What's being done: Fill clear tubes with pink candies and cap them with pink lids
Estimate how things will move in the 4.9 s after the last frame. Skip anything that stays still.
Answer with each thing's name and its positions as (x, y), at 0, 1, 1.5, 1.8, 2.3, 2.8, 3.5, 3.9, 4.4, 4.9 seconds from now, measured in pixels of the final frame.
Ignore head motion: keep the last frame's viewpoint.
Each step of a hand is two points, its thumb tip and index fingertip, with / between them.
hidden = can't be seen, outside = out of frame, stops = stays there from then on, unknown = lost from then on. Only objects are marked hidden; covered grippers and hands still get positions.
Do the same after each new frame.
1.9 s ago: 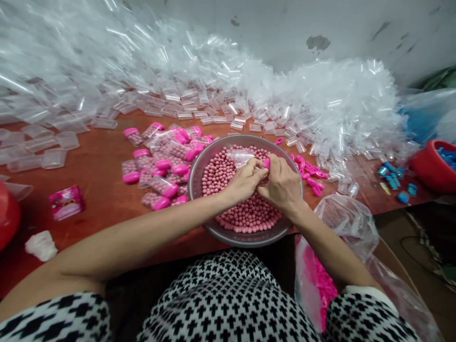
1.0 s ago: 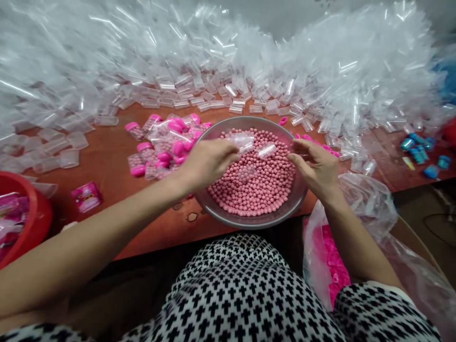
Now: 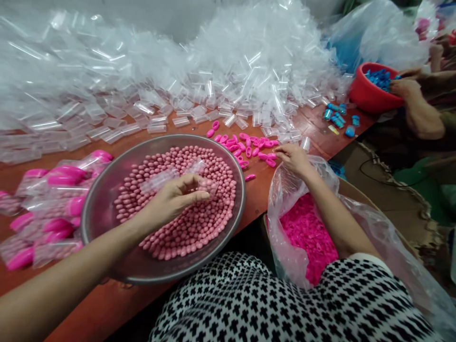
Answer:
clear plastic tube: (205, 187) (200, 185) (192, 186) (191, 189) (193, 187) (193, 183) (199, 181) (202, 180) (195, 177) (183, 174)
pink flip lid: hidden (273, 147) (212, 166) (222, 153) (216, 171) (212, 170) (210, 161) (211, 161) (202, 154) (193, 154)
left hand: (213, 194)/(208, 193) (206, 191)/(207, 184) (197, 195)/(205, 187) (193, 196)/(205, 192) (195, 195)/(204, 191) (196, 193)/(202, 197) (190, 185)/(188, 188) (189, 185)/(185, 186) (183, 182)/(177, 185) (167, 181)/(169, 180)
right hand: (278, 153)/(273, 151) (267, 149)/(262, 143) (204, 188)/(194, 181) (202, 188)/(190, 176) (203, 194)/(190, 189) (202, 191)/(180, 178) (192, 195)/(189, 158) (195, 188)/(185, 159) (187, 187)/(173, 156) (183, 194)/(172, 155)

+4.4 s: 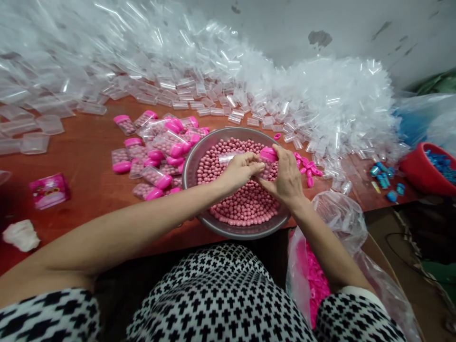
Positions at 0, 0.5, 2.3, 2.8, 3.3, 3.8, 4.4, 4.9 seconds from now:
clear plastic tube: (267, 168) (259, 162) hidden (144, 125) stops
pink flip lid: (268, 154) (262, 151) (154, 122) stops
clear plastic tube: (229, 159) hidden (245, 191) (273, 182) (274, 181) (277, 181) (270, 174) (267, 175)
pink flip lid: hidden hidden hidden (308, 175) (311, 188) (285, 174) (279, 175) (274, 176)
left hand: (266, 168)/(264, 167) (260, 162)/(262, 162) (242, 193)/(244, 198) (278, 186)/(273, 180) (278, 186)/(280, 176) (281, 188)/(278, 183) (275, 182)/(272, 185) (271, 179)/(271, 184)
right hand: (260, 173)/(271, 147) (255, 176)/(270, 146) (319, 164)/(314, 163) (305, 171)/(312, 172) (308, 186)/(308, 188) (285, 175)/(278, 160) (278, 180)/(271, 163) (275, 181)/(264, 163)

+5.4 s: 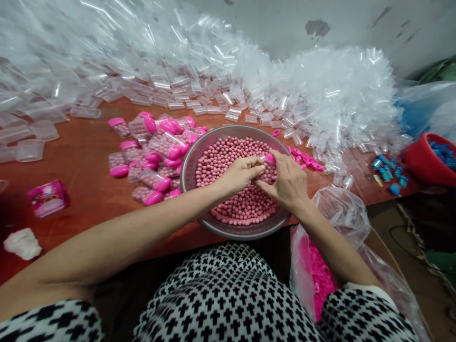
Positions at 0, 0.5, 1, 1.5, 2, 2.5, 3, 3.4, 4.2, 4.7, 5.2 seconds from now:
pink flip lid: (270, 159) (268, 160) (280, 156) (270, 156) (267, 157) hidden hidden hidden hidden hidden hidden
clear plastic tube: (260, 161) (260, 161) (260, 161) (260, 161) (260, 161) (260, 161) (264, 160) (288, 151) (263, 190) (285, 186) (279, 179)
right hand: (255, 178)/(269, 152) (253, 183)/(267, 149) (303, 154)/(293, 152) (253, 177)/(271, 140) (252, 171)/(263, 146) (313, 169)/(319, 158) (301, 172)/(301, 159) (296, 150)/(285, 147) (289, 183)/(288, 182) (303, 182)/(302, 179) (293, 186)/(290, 182)

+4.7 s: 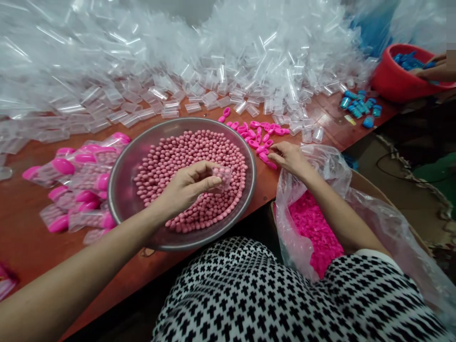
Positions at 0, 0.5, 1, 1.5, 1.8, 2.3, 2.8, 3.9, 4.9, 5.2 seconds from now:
clear plastic tube: (222, 176) (213, 170) (207, 170) (199, 171) (191, 173) (192, 178) (188, 179) hidden hidden hidden
pink flip lid: (270, 161) (264, 161) (260, 151) (215, 155) (197, 167) (201, 172) (205, 168) hidden hidden hidden
clear plastic tube: hidden hidden hidden hidden hidden hidden hidden (189, 192) (181, 166) (212, 165)
left hand: (229, 177)/(227, 173) (212, 174)/(219, 160) (214, 177)/(220, 167) (202, 175)/(211, 161) (202, 177)/(212, 170) (203, 178)/(211, 177) (196, 176)/(204, 168) (154, 186)/(153, 178) (177, 164)/(179, 170) (214, 165)/(213, 171)
right hand: (268, 154)/(267, 151) (258, 163)/(256, 159) (250, 154)/(263, 147) (212, 159)/(216, 144) (202, 172)/(191, 164) (201, 179)/(195, 174) (212, 164)/(209, 156) (211, 150)/(213, 147) (241, 148)/(236, 147) (273, 143)/(265, 139)

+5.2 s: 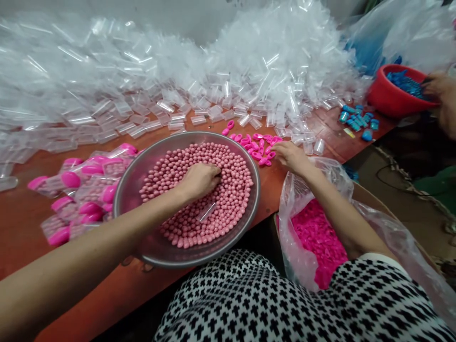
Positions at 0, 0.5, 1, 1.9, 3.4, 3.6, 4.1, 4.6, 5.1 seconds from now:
clear plastic tube: (217, 177) (221, 177) (215, 188) (214, 175) (208, 180) (207, 182) (204, 189) (195, 181) (196, 191)
pink flip lid: (273, 152) (281, 143) (231, 183) (239, 159) (229, 165) (211, 175) (212, 184) (215, 171) (208, 179)
left hand: (219, 177)/(218, 182) (229, 182)/(225, 173) (224, 193)/(230, 187) (217, 181)/(222, 172) (216, 185)/(223, 174) (217, 189)/(223, 185) (208, 186)/(220, 179) (200, 178)/(214, 170) (205, 183)/(216, 177)
right hand: (276, 155)/(268, 151) (271, 153)/(276, 140) (221, 188)/(229, 188) (235, 157)/(235, 144) (229, 168)/(220, 154) (217, 180)/(203, 170) (215, 190)/(202, 187) (229, 181)/(223, 163) (203, 179)/(202, 184)

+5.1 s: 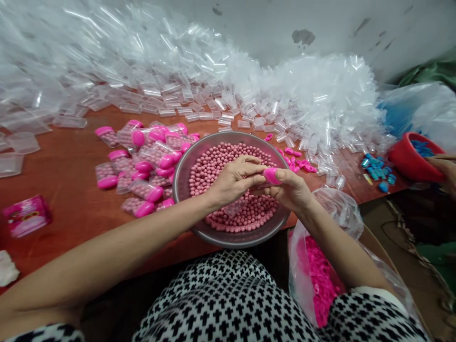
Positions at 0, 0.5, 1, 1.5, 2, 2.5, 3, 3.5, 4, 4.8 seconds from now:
clear plastic tube: (262, 181) (262, 180) (259, 176) (257, 169) hidden hidden hidden hidden hidden hidden
pink flip lid: (271, 176) (270, 174) (268, 169) (266, 161) hidden hidden hidden hidden hidden hidden
clear plastic tube: hidden hidden hidden hidden (292, 139) (285, 143) (242, 170) (273, 173) stops
pink flip lid: hidden hidden hidden hidden hidden hidden hidden (293, 168) (297, 163) (285, 173)
left hand: (267, 178)/(274, 177) (269, 177)/(273, 177) (265, 173)/(272, 171) (263, 161)/(267, 159) (211, 150)/(215, 137) (259, 154)/(269, 141) (241, 172)/(241, 179) (279, 173)/(272, 173) (280, 176)/(275, 174) (273, 173)/(275, 174)
right hand: (273, 174)/(263, 178) (272, 167)/(264, 172) (274, 161)/(258, 167) (276, 152)/(255, 168) (291, 142)/(292, 142) (288, 146)/(285, 145) (311, 170)/(309, 168) (290, 172)/(289, 167) (290, 170)/(293, 169) (282, 177)/(280, 165)

